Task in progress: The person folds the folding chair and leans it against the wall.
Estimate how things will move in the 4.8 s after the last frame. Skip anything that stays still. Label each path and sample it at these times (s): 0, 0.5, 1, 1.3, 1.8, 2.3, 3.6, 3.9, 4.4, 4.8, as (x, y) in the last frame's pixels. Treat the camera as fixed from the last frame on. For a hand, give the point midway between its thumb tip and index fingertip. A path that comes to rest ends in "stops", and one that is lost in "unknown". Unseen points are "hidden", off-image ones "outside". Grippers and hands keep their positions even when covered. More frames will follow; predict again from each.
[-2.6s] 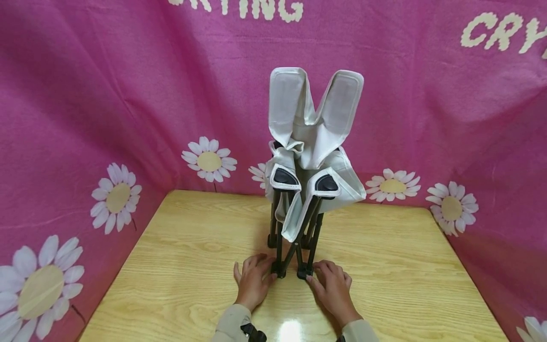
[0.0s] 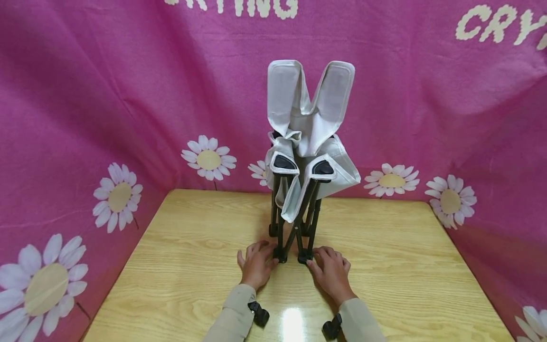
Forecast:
white folding chair with black legs: (304, 159) (305, 155) (305, 153) (305, 152) (304, 149) (305, 147) (305, 142) stops
left hand: (280, 249) (281, 245) (281, 243) (282, 242) (282, 240) (282, 238) (283, 233) (283, 232) stops
right hand: (312, 252) (312, 249) (311, 246) (312, 245) (312, 243) (312, 241) (312, 236) (311, 235) stops

